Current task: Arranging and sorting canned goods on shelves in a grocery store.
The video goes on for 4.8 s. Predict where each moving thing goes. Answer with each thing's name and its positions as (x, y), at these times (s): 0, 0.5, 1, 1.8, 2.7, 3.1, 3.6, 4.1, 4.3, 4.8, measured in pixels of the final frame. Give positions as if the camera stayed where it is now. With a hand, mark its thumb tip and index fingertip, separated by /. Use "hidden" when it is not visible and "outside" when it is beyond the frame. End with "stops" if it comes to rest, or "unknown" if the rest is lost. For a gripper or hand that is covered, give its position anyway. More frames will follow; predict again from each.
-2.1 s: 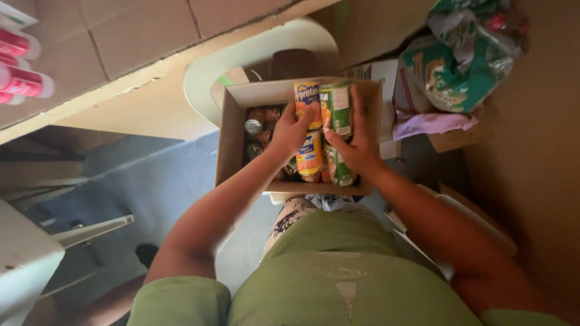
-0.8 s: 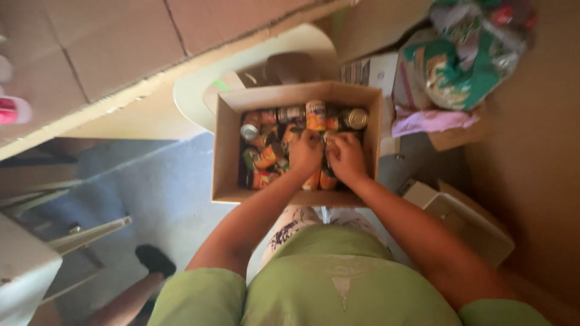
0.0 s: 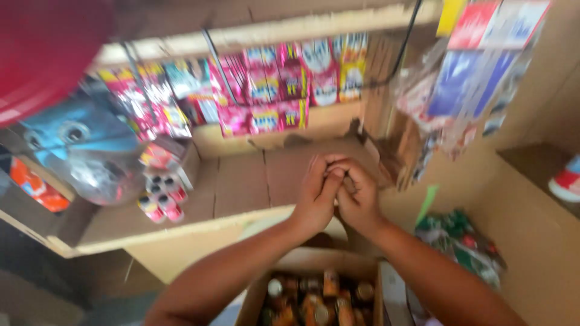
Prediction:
left hand: (339, 171)/(343, 158) outside outside outside outside outside outside outside outside outside
right hand: (336, 174)/(331, 167) outside outside outside outside outside outside outside outside outside

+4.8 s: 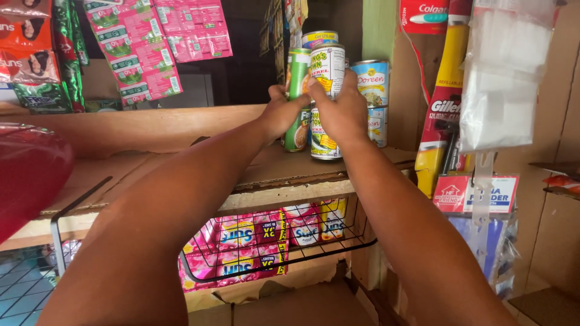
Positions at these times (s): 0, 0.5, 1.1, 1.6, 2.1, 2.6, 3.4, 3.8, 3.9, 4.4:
pair of white Young's Town mackerel cans: (327, 102) (329, 105) (360, 115) (500, 309) outside outside outside hidden hidden hidden
pair of green Fresca tuna cans: (297, 100) (302, 100) (308, 116) outside outside outside outside hidden hidden hidden
left hand: (308, 93)/(289, 92) (315, 97)/(291, 97) (330, 102)/(307, 100) outside/(392, 278) outside outside outside outside outside outside
right hand: (312, 83)/(341, 73) (316, 84)/(337, 70) (349, 96)/(363, 68) outside/(484, 269) outside outside outside outside outside outside/(362, 316)

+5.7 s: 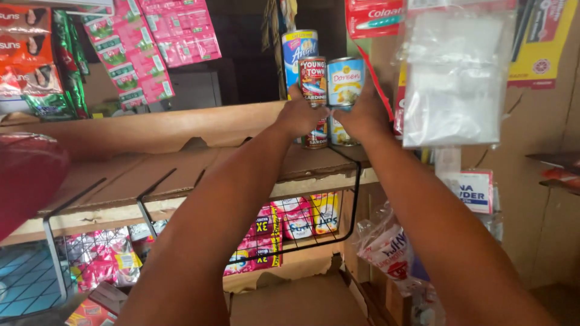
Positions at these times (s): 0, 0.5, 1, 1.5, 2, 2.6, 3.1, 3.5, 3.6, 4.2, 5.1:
pair of red Young's Town sardine cans: (314, 102) (316, 105) (315, 107) (313, 105) (317, 104) (319, 103) (294, 127) (297, 197) (298, 228) outside outside
pair of light blue Doreen cans: (345, 101) (349, 103) (348, 106) (346, 105) (350, 104) (353, 104) (345, 137) (338, 163) (363, 204) outside outside
left hand: (328, 112)/(299, 94) (329, 112)/(300, 96) (327, 111)/(302, 95) (330, 104)/(304, 92) (330, 89)/(304, 89) (328, 84)/(304, 93) (300, 100)/(286, 99) unknown
right hand: (333, 115)/(372, 70) (338, 124)/(377, 65) (334, 124)/(379, 75) (335, 108)/(358, 85) (335, 93)/(361, 79) (336, 97)/(351, 82) unknown

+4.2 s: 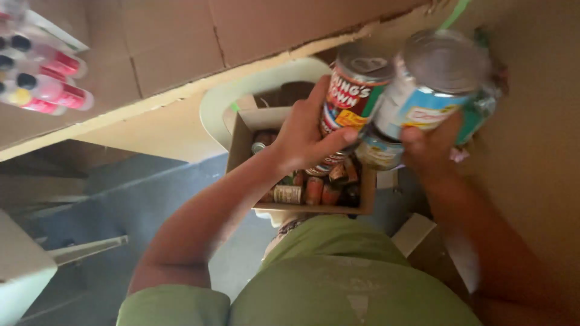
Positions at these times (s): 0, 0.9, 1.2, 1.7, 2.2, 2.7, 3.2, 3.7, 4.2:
pair of red Young's Town sardine cans: (344, 110) (313, 176) (314, 166) (306, 163) stops
pair of light blue Doreen cans: (415, 104) (335, 178) (339, 170) (339, 193) stops
left hand: (357, 138)/(346, 79) (322, 167)/(307, 167) (320, 169)/(304, 165) (321, 168)/(319, 158) (370, 71)/(382, 44) unknown
right hand: (409, 133)/(428, 82) (337, 171)/(334, 173) (335, 170)/(348, 162) (320, 164)/(322, 155) (367, 53)/(360, 39) unknown

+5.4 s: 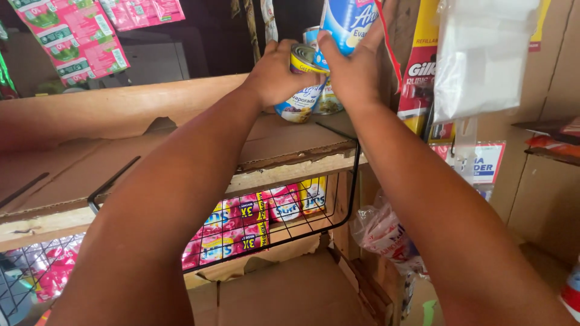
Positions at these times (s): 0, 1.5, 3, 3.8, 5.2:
blue Angel evaporated milk can: (352, 22) outside hidden hidden hidden
blue Angel evaporated milk can: (303, 83) outside outside stops
light blue Doreen can: (313, 37) (313, 37) (313, 37) (313, 37) (339, 15)
light blue Doreen can: (328, 98) (328, 98) (328, 98) (328, 98) (320, 80)
left hand: (320, 82)/(293, 35) outside outside (354, 80)/(336, 45) (345, 50)/(295, 24)
right hand: (325, 37)/outside outside outside (349, 98)/(342, 85) (341, 69)/(361, 13)

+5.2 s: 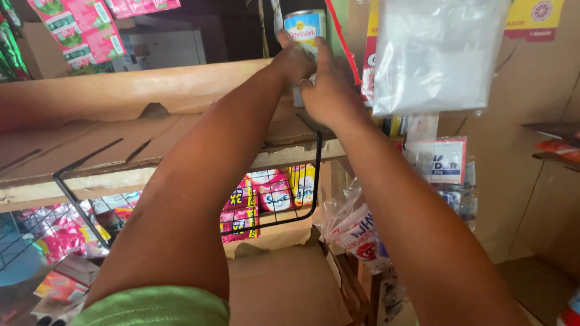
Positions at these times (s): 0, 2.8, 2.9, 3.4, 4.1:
light blue Doreen can: (305, 34) hidden outside outside outside
light blue Doreen can: (302, 89) outside outside outside outside
left hand: (321, 64)/(278, 38) outside/(260, 296) outside outside outside

